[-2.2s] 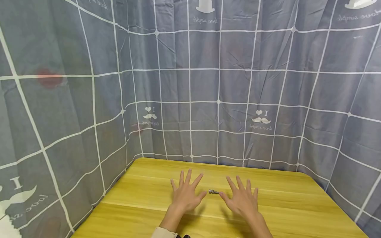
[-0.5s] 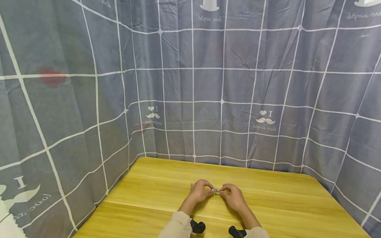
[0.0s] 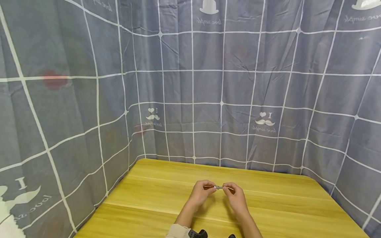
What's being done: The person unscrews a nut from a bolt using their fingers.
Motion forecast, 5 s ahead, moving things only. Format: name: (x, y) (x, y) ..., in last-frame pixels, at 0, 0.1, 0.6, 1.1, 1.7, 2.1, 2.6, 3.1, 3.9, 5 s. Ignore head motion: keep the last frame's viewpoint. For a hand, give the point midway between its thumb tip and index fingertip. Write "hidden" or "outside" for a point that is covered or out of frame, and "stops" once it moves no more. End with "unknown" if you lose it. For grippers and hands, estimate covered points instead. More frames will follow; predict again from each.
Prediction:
metal bolt: (218, 187) (218, 187) (217, 179) (217, 178) (219, 174) (219, 172) (218, 170) (217, 171) (217, 172) (219, 169)
small metal nut: (218, 187) (218, 187) (217, 179) (218, 178) (219, 174) (219, 172) stops
left hand: (215, 189) (215, 188) (214, 179) (216, 178) (217, 174) (216, 172) stops
right hand: (221, 187) (221, 187) (220, 178) (216, 178) (218, 175) (219, 172) (218, 170) (218, 168) (218, 171) (218, 168)

